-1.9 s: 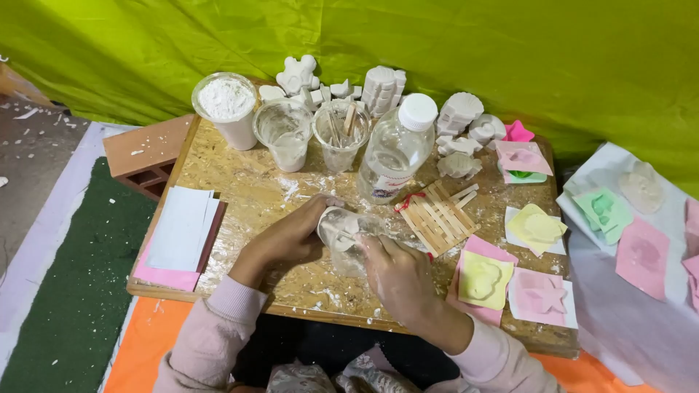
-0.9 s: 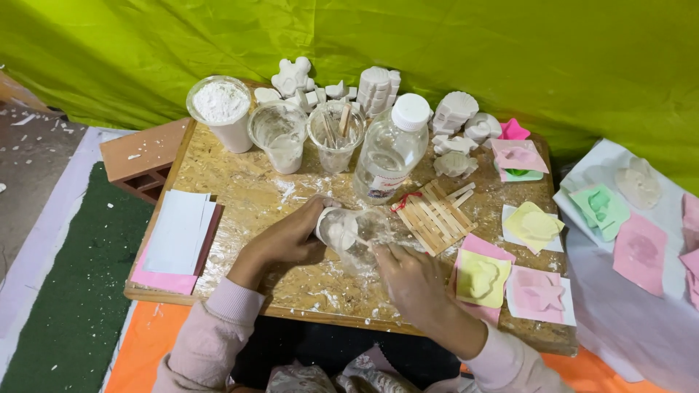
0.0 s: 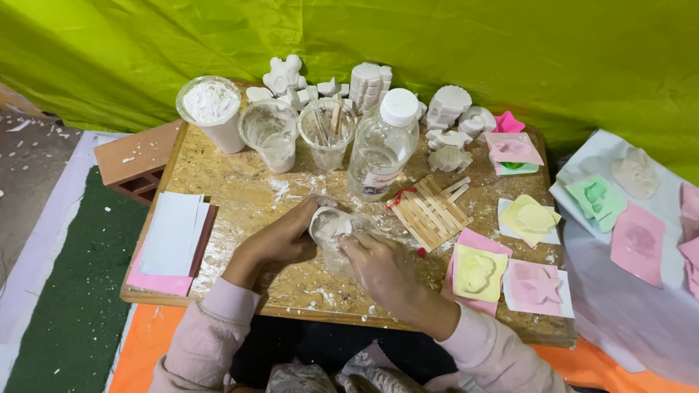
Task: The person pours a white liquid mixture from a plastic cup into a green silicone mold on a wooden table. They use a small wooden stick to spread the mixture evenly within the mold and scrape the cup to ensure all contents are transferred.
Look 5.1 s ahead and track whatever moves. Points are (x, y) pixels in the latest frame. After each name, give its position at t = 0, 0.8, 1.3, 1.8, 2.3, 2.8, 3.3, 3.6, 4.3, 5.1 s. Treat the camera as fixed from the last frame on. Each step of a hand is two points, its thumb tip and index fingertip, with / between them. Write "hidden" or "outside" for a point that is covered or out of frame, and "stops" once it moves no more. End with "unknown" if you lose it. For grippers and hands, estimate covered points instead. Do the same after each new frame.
wooden stirring stick: (343, 235) (347, 231) (349, 226) (351, 229) (352, 229) (354, 229) (346, 249) (347, 228) (339, 236) (347, 228)
left hand: (314, 249)/(336, 212) (315, 251)/(334, 216) (314, 249)/(335, 212) (314, 248)/(334, 212) (316, 247)/(337, 211) (317, 248)/(336, 212) (327, 243)/(341, 205) (319, 250)/(342, 211) stops
right hand: (350, 249)/(348, 250) (364, 234)/(363, 239) (368, 232)/(366, 237) (370, 233)/(369, 238) (369, 233)/(368, 238) (369, 231)/(366, 234) (368, 262)/(360, 255) (362, 236)/(362, 238) (357, 243)/(352, 249) (363, 235)/(360, 236)

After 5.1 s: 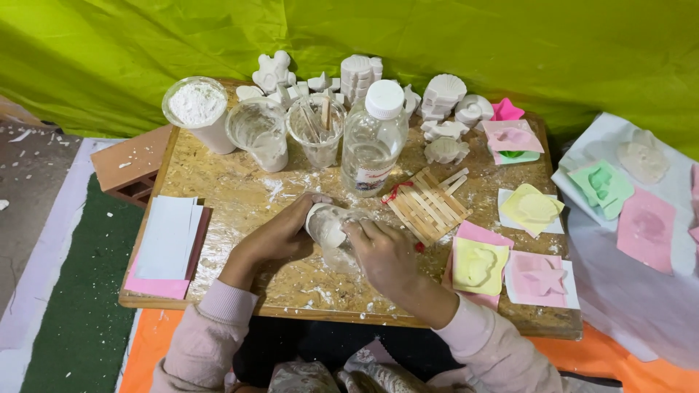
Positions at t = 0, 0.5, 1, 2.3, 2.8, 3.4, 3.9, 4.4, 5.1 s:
clear plastic mixing cup: (334, 231) (338, 230) (338, 231) (334, 232) (337, 230) (334, 221) (322, 221) (321, 232) (330, 225)
wooden stirring stick: (340, 225) (354, 222) (352, 226) (350, 225) (350, 225) (350, 225) (350, 225) (350, 225) (349, 232)
mint green silicone mold: (517, 158) (517, 158) (517, 158) (517, 158) (506, 144) (529, 129) (398, 233) (357, 256) (357, 256)
pink silicone mold with oblong cavity: (511, 135) (511, 135) (511, 135) (491, 183) stops
bright green star mold: (511, 154) (511, 154) (511, 154) (511, 154) (511, 154) (494, 121) (496, 137) stops
left hand: (308, 246)/(330, 207) (310, 243)/(330, 205) (312, 243)/(332, 204) (321, 243)/(323, 195) (323, 242)/(326, 196) (319, 236)/(324, 195) (315, 245)/(311, 198) (315, 241)/(302, 197) (274, 189)/(304, 189)
right hand: (355, 232)/(352, 233) (374, 235)/(374, 238) (371, 237)/(372, 238) (503, 164)/(501, 162) (528, 161)/(519, 150) (555, 132)/(551, 132) (418, 244)/(420, 245) (354, 285)/(374, 265) (362, 253)/(366, 254)

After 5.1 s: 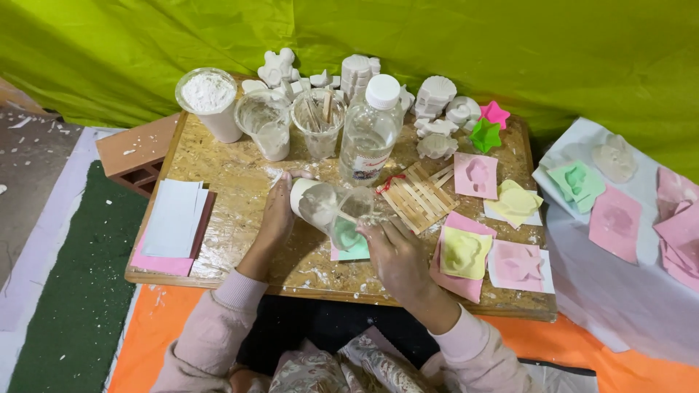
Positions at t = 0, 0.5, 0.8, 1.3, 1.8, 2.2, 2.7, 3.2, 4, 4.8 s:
clear plastic mixing cup: (330, 210) (318, 203) (319, 205) (314, 204) (312, 208) (307, 213) (304, 214) (303, 213) (308, 205) (335, 220)
wooden stirring stick: (347, 217) (344, 220) (343, 217) (346, 214) (370, 73) (339, 96) hidden hidden hidden hidden
clear plastic spoon: hidden hidden hidden hidden hidden hidden hidden (305, 124) (315, 87) (366, 224)
left hand: (279, 174)/(306, 176) (275, 171)/(298, 172) (277, 169)/(298, 171) (277, 169)/(298, 173) (276, 169)/(297, 172) (272, 168)/(294, 171) (273, 166)/(293, 172) (274, 168)/(298, 173) (275, 168)/(295, 173) (301, 174)/(322, 177)
right hand: (360, 231)/(364, 232) (372, 240)/(377, 239) (362, 226)/(367, 227) (370, 217)/(369, 212) (394, 29)/(395, 36) (338, 54)/(335, 55) (300, 124)/(304, 114) (318, 136)/(316, 123) (338, 78)/(344, 71) (392, 245)/(391, 244)

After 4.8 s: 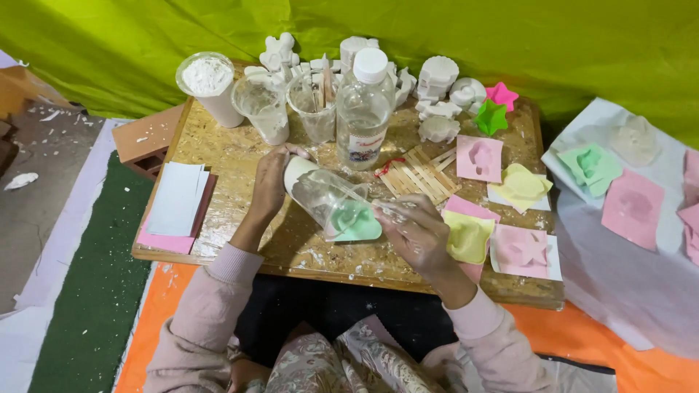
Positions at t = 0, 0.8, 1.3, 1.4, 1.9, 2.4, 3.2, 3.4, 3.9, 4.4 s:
clear plastic mixing cup: (324, 198) (329, 198) (334, 198) (337, 198) (335, 196) (338, 195) (341, 194) (340, 193) (336, 195) (334, 192)
clear plastic spoon: (349, 195) (346, 193) (351, 194) (350, 194) (355, 201) (356, 207) (362, 211) (363, 216) (364, 229) (363, 226)
left hand: (287, 152)/(309, 154) (296, 148)/(317, 153) (301, 148)/(322, 155) (305, 148)/(325, 155) (308, 143)/(328, 149) (319, 144)/(336, 153) (323, 138)/(340, 148) (320, 137)/(337, 146) (315, 134)/(333, 142) (309, 131)/(326, 141)
right hand: (377, 216)/(376, 216) (371, 210)/(362, 209) (375, 214)/(375, 222) (371, 213)/(375, 224) (384, 213)/(375, 216) (383, 224)/(381, 221) (389, 231)/(380, 220) (400, 239)/(395, 236) (406, 249)/(400, 252) (400, 242)/(400, 252)

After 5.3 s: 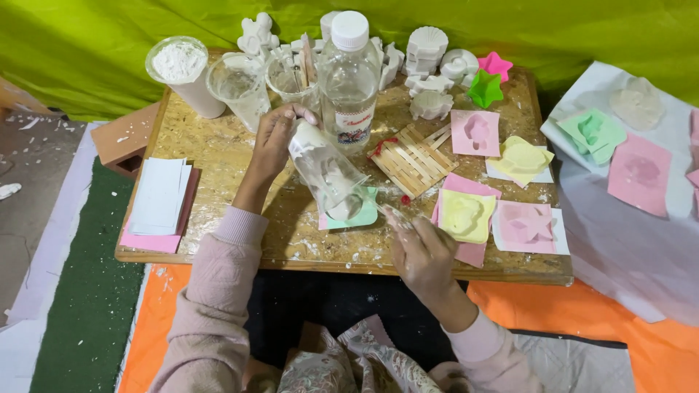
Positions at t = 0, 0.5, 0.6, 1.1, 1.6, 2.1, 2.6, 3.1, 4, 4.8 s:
clear plastic spoon: (365, 202) (334, 182) (332, 182) (343, 181) (350, 178) (356, 192) (367, 201) (369, 220) (361, 206) (365, 208)
left hand: (292, 109)/(317, 118) (295, 114)/(319, 124) (295, 114)/(317, 123) (304, 115)/(327, 125) (298, 106)/(321, 118) (306, 107)/(329, 122) (324, 115)/(341, 131) (316, 118)/(334, 134) (301, 109)/(325, 125) (299, 109)/(324, 126)
right hand: (402, 226)/(397, 227) (342, 189)/(341, 197) (351, 193)/(351, 199) (355, 189)/(354, 194) (377, 198)/(376, 203) (386, 209)/(385, 214) (405, 218)/(399, 222) (411, 231)/(407, 239) (396, 218)/(397, 225) (404, 220)/(406, 227)

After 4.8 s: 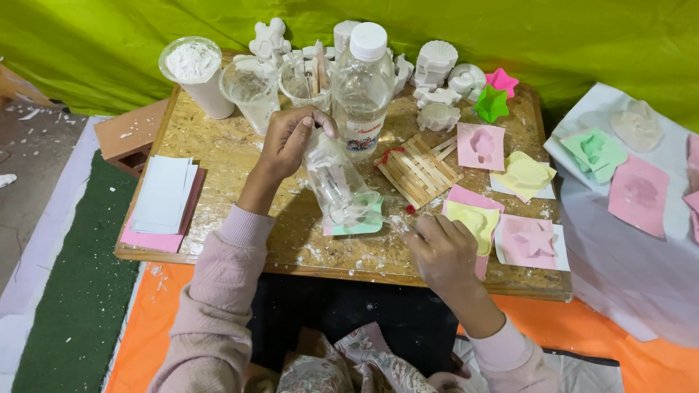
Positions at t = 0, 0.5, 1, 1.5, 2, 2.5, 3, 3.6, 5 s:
clear plastic mixing cup: (339, 182) (337, 182) (333, 179) (329, 165) (325, 167) (323, 170) (318, 167) (329, 169) (350, 187)
clear plastic spoon: (371, 215) (376, 217) (376, 215) (367, 191) (336, 163) (342, 168) (327, 166) (338, 167) (366, 199)
left hand: (312, 115)/(335, 133) (311, 112)/(334, 130) (302, 110)/(327, 128) (290, 108)/(317, 117) (296, 117)/(318, 125) (304, 119)/(326, 127) (290, 117)/(312, 126) (297, 113)/(320, 126) (338, 115)/(349, 137)
right hand: (410, 228)/(411, 236) (418, 233)/(416, 241) (422, 232)/(423, 245) (398, 218)/(397, 222) (346, 178)/(345, 187) (361, 176)/(359, 184) (351, 185)/(343, 185) (363, 180)/(367, 191) (392, 222)/(389, 223)

